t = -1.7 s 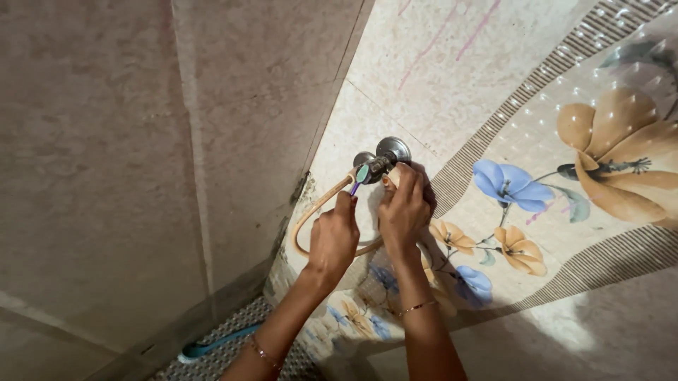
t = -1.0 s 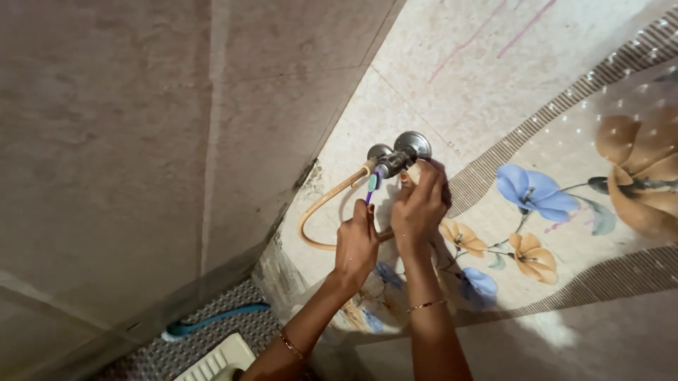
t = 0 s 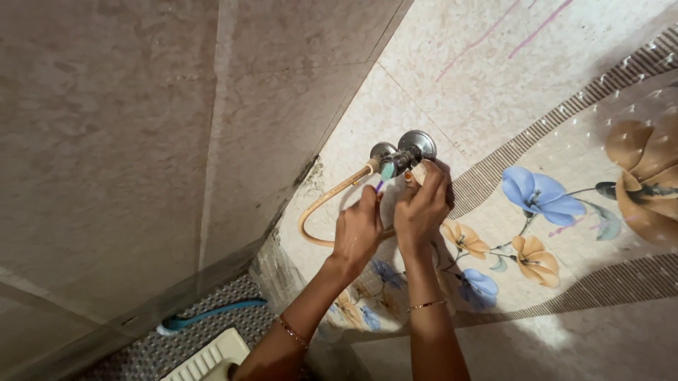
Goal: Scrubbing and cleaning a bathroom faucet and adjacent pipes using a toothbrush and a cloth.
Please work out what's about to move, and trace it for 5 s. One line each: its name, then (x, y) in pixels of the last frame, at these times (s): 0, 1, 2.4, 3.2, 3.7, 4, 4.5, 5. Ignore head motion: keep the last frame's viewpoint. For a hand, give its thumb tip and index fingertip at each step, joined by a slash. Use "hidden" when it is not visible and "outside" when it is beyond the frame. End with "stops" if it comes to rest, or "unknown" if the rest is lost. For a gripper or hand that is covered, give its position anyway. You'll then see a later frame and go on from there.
purple and teal toothbrush: (379, 186) (388, 203) (400, 179) (395, 177) (401, 169) (396, 161) (401, 146) (392, 151)
left hand: (378, 198)/(372, 200) (378, 217)/(376, 211) (395, 189)/(383, 202) (396, 187)/(388, 201) (400, 186)/(394, 192) (397, 173)/(378, 182) (386, 145)/(386, 153) (381, 152)/(378, 169)

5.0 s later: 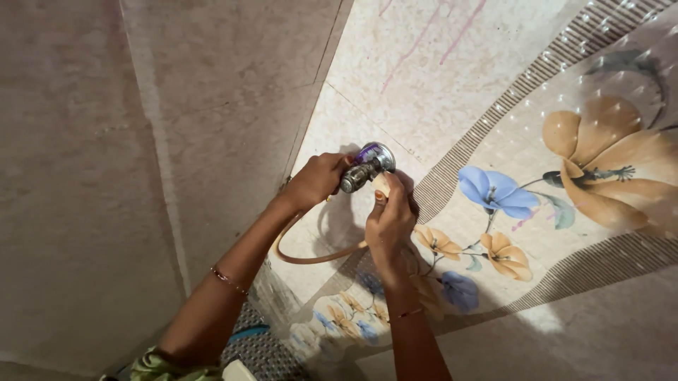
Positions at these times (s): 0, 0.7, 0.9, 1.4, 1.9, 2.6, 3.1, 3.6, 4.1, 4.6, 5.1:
purple and teal toothbrush: (356, 160) (334, 192) (351, 200) (329, 187) (308, 272) (363, 180) (359, 159) (370, 151) (372, 183) (355, 202) (378, 193)
left hand: (345, 162)/(346, 179) (339, 200)/(345, 201) (345, 211)/(351, 216) (328, 204)/(335, 205) (302, 245)/(317, 252) (17, 122)/outside (34, 113)/outside (19, 113)/outside (30, 116)/outside (19, 127)/outside (33, 132)/outside
right hand: (381, 189)/(389, 172) (379, 188)/(388, 172) (375, 193)/(387, 173) (370, 191)/(386, 173) (335, 270)/(344, 251) (378, 196)/(376, 189) (387, 159)/(373, 156) (383, 172)/(375, 165) (383, 196)/(380, 187) (368, 214)/(370, 209) (377, 226)/(375, 213)

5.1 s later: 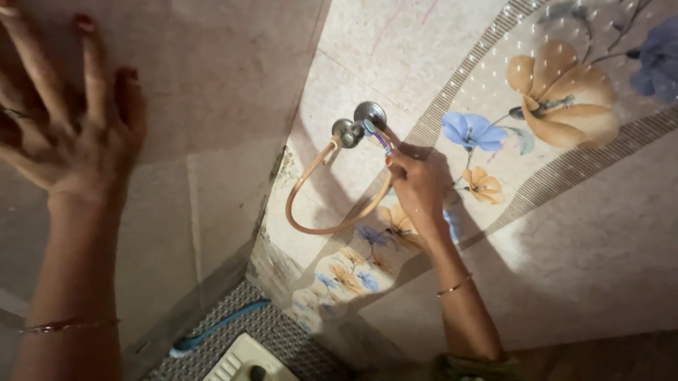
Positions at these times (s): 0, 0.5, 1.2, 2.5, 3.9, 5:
purple and teal toothbrush: (386, 146) (338, 167) (352, 167) (366, 145) (373, 151) (392, 133)
left hand: (104, 104)/(84, 61) (105, 107)/(86, 64) (110, 106)/(92, 58) (115, 107)/(106, 58) (112, 97)/(105, 44) (122, 94)/(117, 38)
right hand: (387, 173)/(384, 164) (347, 190)/(344, 176) (365, 192)/(363, 171) (384, 173)/(377, 150) (386, 167)/(383, 140) (401, 140)/(404, 137)

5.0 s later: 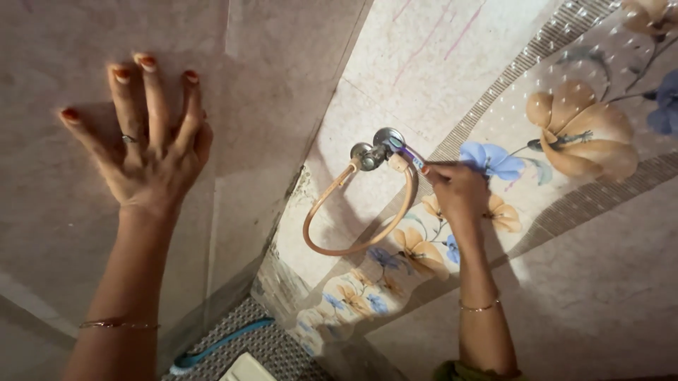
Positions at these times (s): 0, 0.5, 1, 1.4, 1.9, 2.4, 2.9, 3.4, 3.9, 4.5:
purple and teal toothbrush: (415, 159) (405, 152) (412, 142) (411, 150) (401, 129) (392, 121) (407, 123) (427, 168) (423, 174) (420, 174)
left hand: (177, 114)/(183, 66) (176, 113)/(186, 70) (176, 111)/(192, 67) (177, 111)/(189, 67) (177, 117)/(184, 76) (177, 121)/(181, 84) (180, 122)/(192, 78) (182, 117)/(190, 80) (184, 124)/(190, 85) (190, 126)/(195, 89)
right hand: (424, 165)/(427, 163) (417, 166)/(420, 160) (424, 155)/(425, 157) (429, 160)/(428, 161) (405, 126)/(424, 128) (400, 116)/(411, 102) (416, 127)/(436, 129) (433, 176)/(438, 180) (430, 180)/(433, 182) (423, 177)/(426, 177)

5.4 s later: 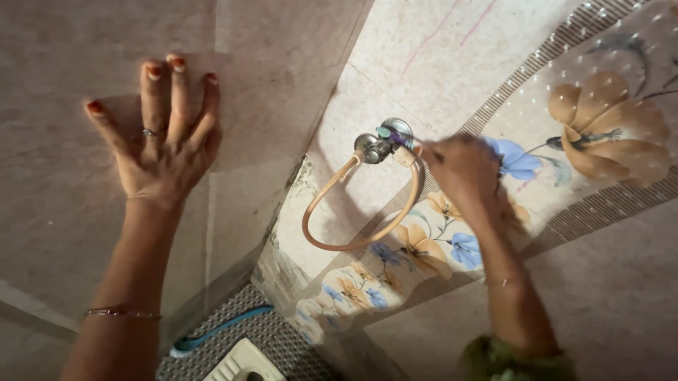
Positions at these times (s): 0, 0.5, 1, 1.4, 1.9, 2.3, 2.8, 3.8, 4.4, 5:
purple and teal toothbrush: (409, 145) (398, 172) (415, 178) (401, 189) (401, 184) (394, 186) (408, 175) (424, 173) (414, 193) (399, 168)
left hand: (194, 116)/(196, 80) (197, 117)/(202, 79) (199, 117)/(207, 79) (200, 121)/(204, 83) (200, 121)/(203, 83) (198, 120)/(201, 83) (198, 119)/(206, 82) (199, 115)/(202, 84) (203, 121)/(210, 87) (202, 123)/(214, 91)
right hand: (417, 151)/(432, 157) (395, 190)/(397, 201) (408, 196)/(408, 204) (399, 208)/(404, 207) (396, 207)/(395, 213) (397, 206)/(401, 209) (432, 198)/(427, 178) (436, 192)/(442, 186) (406, 216)/(399, 215) (378, 187)/(369, 192)

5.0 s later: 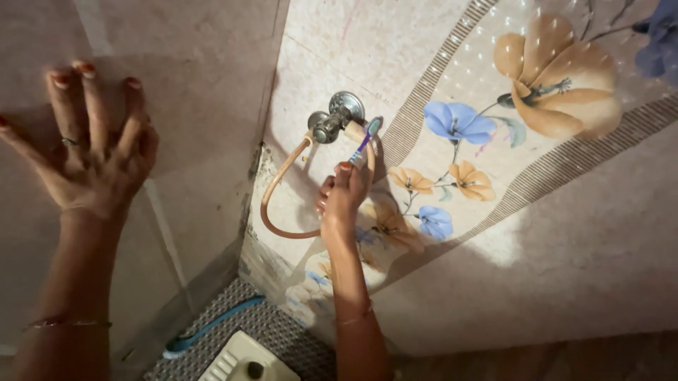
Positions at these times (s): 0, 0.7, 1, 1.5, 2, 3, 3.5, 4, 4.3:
purple and teal toothbrush: (360, 149) (355, 175) (353, 171) (362, 189) (364, 173) (340, 178) (379, 195) (380, 197) (373, 224)
left hand: (118, 132)/(120, 95) (140, 136)/(137, 100) (134, 137)/(136, 96) (138, 130)/(143, 90) (136, 133)/(141, 92) (153, 137)/(146, 98) (147, 137)/(142, 100) (184, 166)/(186, 147) (343, 253)/(340, 215)
right hand: (341, 173)/(332, 179) (342, 193)/(343, 187) (344, 178)/(345, 170) (357, 211)/(350, 210) (364, 178)/(357, 191) (346, 179)/(334, 197) (371, 210)/(362, 213) (385, 210)/(392, 210) (381, 229)/(390, 221)

